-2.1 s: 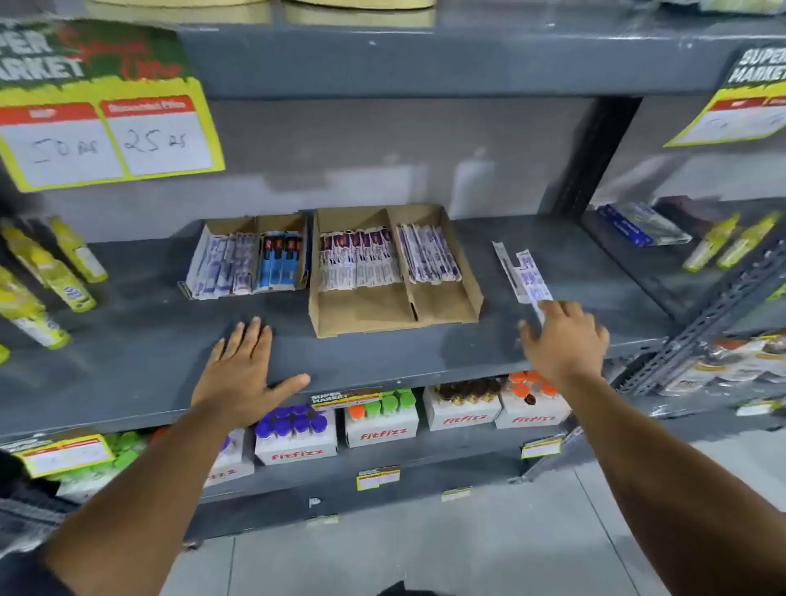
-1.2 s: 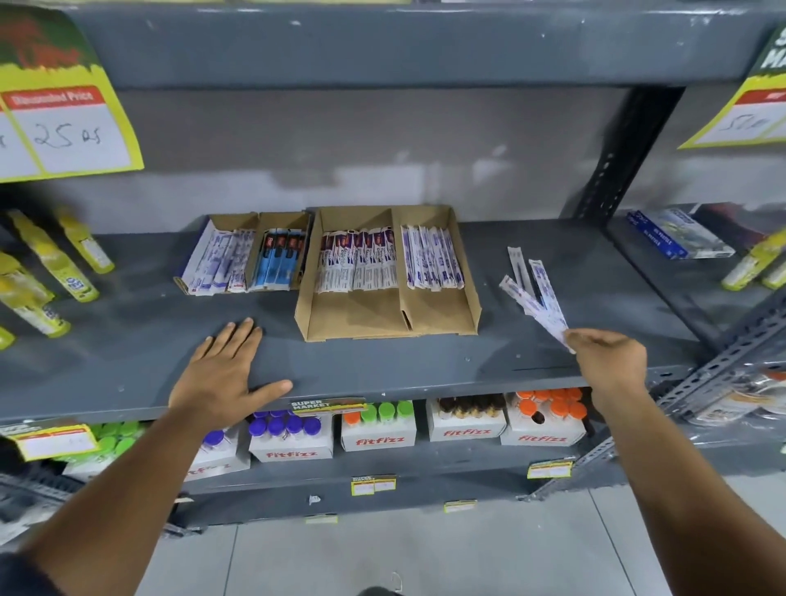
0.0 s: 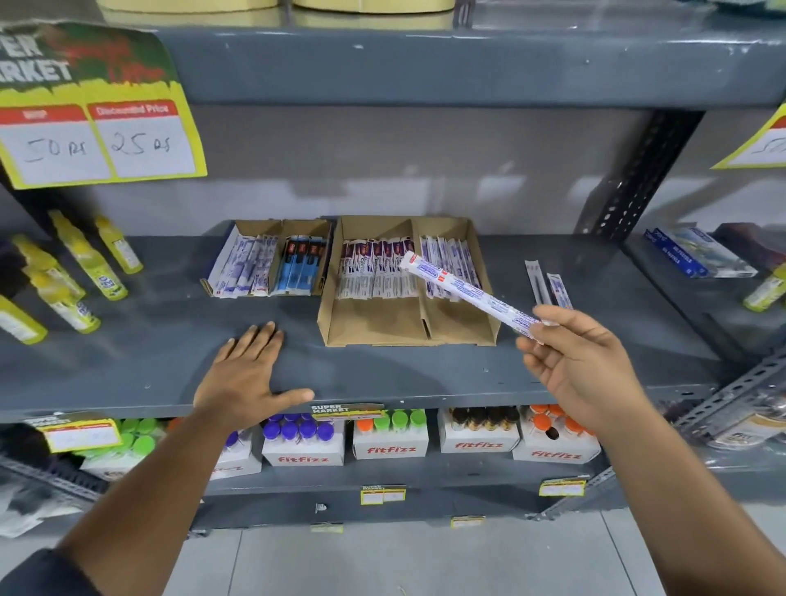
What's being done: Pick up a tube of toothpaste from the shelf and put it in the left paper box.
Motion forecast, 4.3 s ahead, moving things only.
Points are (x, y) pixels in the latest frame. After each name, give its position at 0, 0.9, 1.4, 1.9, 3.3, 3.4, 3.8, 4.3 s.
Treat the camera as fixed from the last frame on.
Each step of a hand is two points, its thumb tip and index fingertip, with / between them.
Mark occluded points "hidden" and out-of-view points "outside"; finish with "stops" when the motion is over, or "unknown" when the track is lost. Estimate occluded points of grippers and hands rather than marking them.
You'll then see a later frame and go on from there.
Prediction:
white and purple toothpaste pack: (473, 296) (276, 244) hidden hidden hidden hidden hidden hidden
white and purple toothpaste pack: (560, 292) (560, 292) (560, 292) (560, 292) (567, 309) (566, 308) (572, 302) (445, 277)
left hand: (309, 387)/(281, 326) (300, 408)/(244, 328) (297, 406)/(245, 349) (297, 408)/(245, 335) (239, 405)/(208, 328) stops
right hand: (532, 329)/(532, 311) (286, 261)/(283, 251) (255, 269)/(259, 275) (294, 248)/(287, 240) (584, 349)/(582, 347) (587, 341)/(587, 342) (588, 340)/(597, 337) (499, 287)/(493, 289)

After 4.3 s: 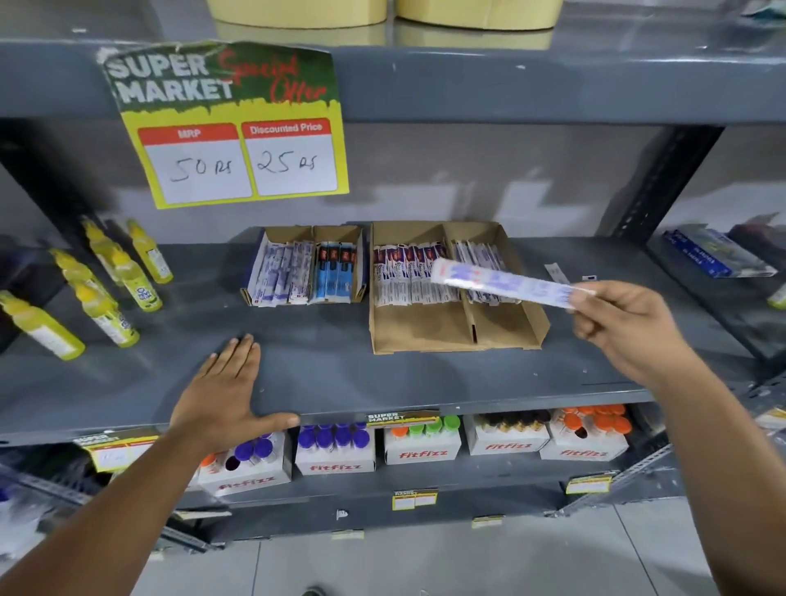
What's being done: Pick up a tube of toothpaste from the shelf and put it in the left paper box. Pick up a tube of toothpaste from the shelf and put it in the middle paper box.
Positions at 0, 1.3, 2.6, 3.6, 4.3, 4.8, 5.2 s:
white and purple toothpaste pack: (507, 284) (274, 259) hidden hidden hidden hidden hidden
white toothpaste pack with red print: (558, 274) hidden (575, 299) (527, 314) (469, 326) (461, 321) (437, 316)
right hand: (576, 294)/(562, 296) (284, 290)/(291, 290) (593, 328)/(605, 334) (596, 321)/(603, 318) (536, 321)/(541, 320) (528, 318)/(535, 319) (500, 301)/(504, 301)

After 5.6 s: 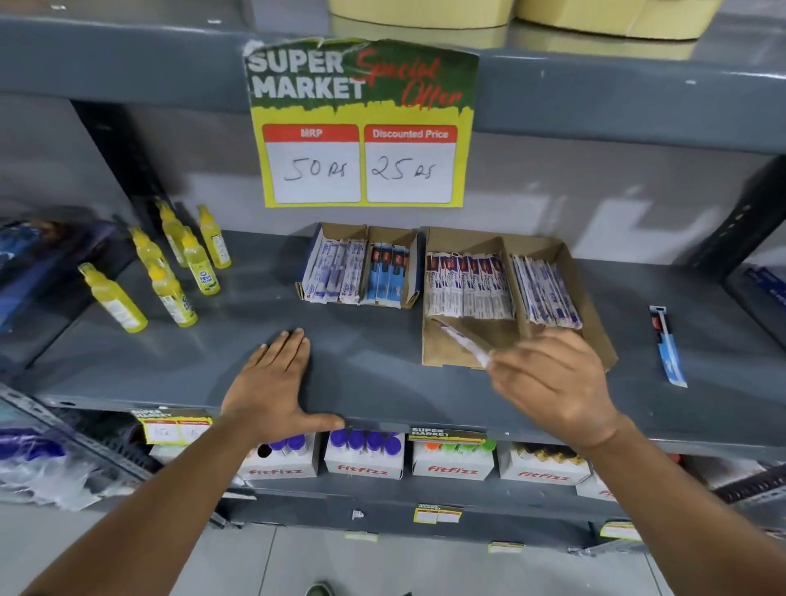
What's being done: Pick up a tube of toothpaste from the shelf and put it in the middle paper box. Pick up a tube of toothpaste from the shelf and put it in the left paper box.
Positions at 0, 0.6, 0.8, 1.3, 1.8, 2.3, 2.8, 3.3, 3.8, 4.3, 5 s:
white toothpaste pack with red print: (465, 343) (466, 334) (475, 298) (470, 280) hidden hidden hidden hidden hidden hidden hidden
blue and black toothpaste pack: (667, 345) (667, 345) (667, 345) (667, 345) (667, 345) (667, 345) (677, 340) (700, 289) (514, 358) (505, 353) (499, 342)
right hand: (494, 356)/(496, 363) (491, 345)/(494, 357) (497, 320)/(502, 333) (494, 323)/(484, 329) (480, 316)/(472, 313) (667, 340)/(670, 345) (665, 359)/(679, 383) (696, 325)/(690, 328) (553, 367)/(550, 369) (546, 362)/(545, 368) (536, 343)/(529, 337)

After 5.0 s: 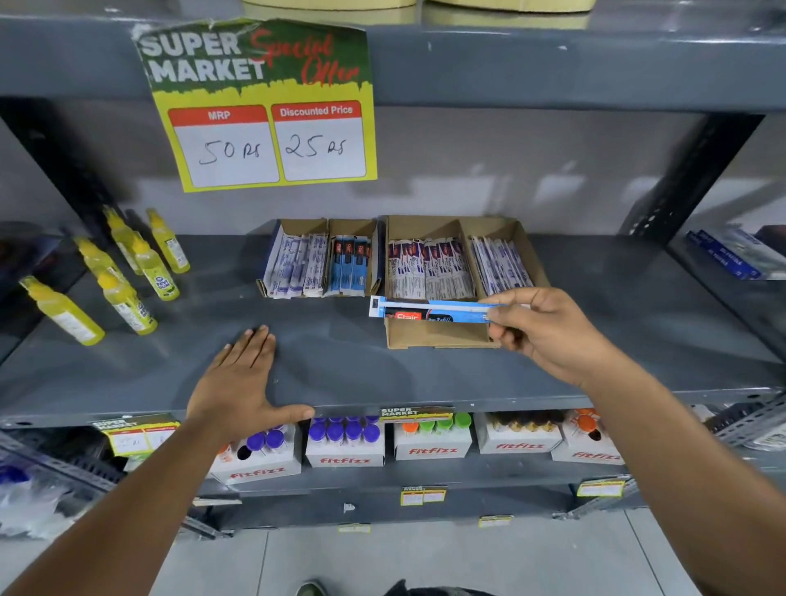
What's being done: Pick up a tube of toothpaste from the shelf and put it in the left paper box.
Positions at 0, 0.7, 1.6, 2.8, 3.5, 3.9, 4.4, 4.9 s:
blue and black toothpaste pack: (440, 311) (438, 298) (435, 317) (349, 243) (315, 256) (310, 256) (320, 256) hidden
right hand: (487, 313)/(479, 308) (481, 298)/(479, 308) (473, 305)/(467, 313) (394, 250)/(388, 257) (371, 293)/(367, 279) (371, 274)/(362, 275) (377, 290)/(374, 284) (328, 270)/(325, 259)

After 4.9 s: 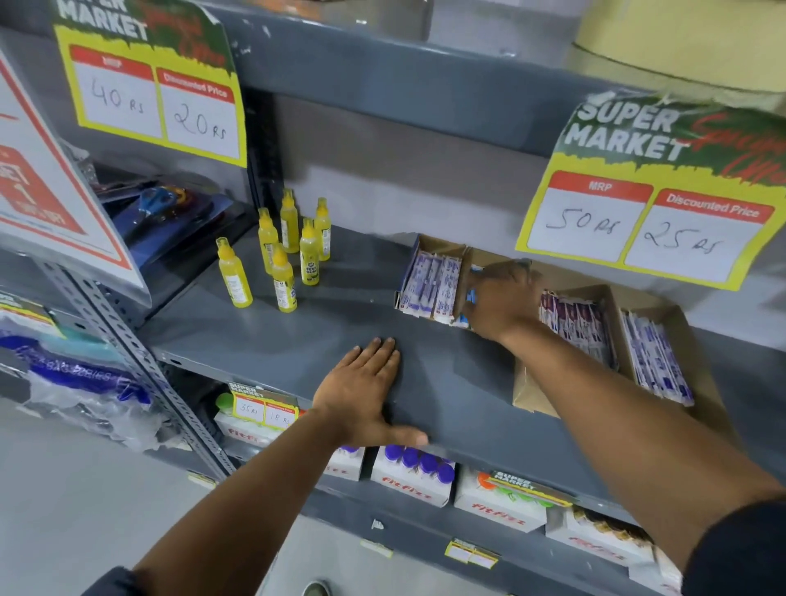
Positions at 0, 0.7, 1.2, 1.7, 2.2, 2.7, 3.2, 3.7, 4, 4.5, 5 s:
left hand: (425, 436)/(400, 341) (382, 411)/(357, 328) stops
right hand: (471, 304)/(469, 291) (440, 308)/(426, 308) (447, 319)/(447, 310) (431, 320)/(426, 312) (407, 311)/(407, 295) (411, 313)/(403, 300) (406, 311)/(409, 302) (412, 303)/(418, 308) (437, 310)/(428, 313) (445, 312)/(437, 309) (417, 314)/(420, 300)

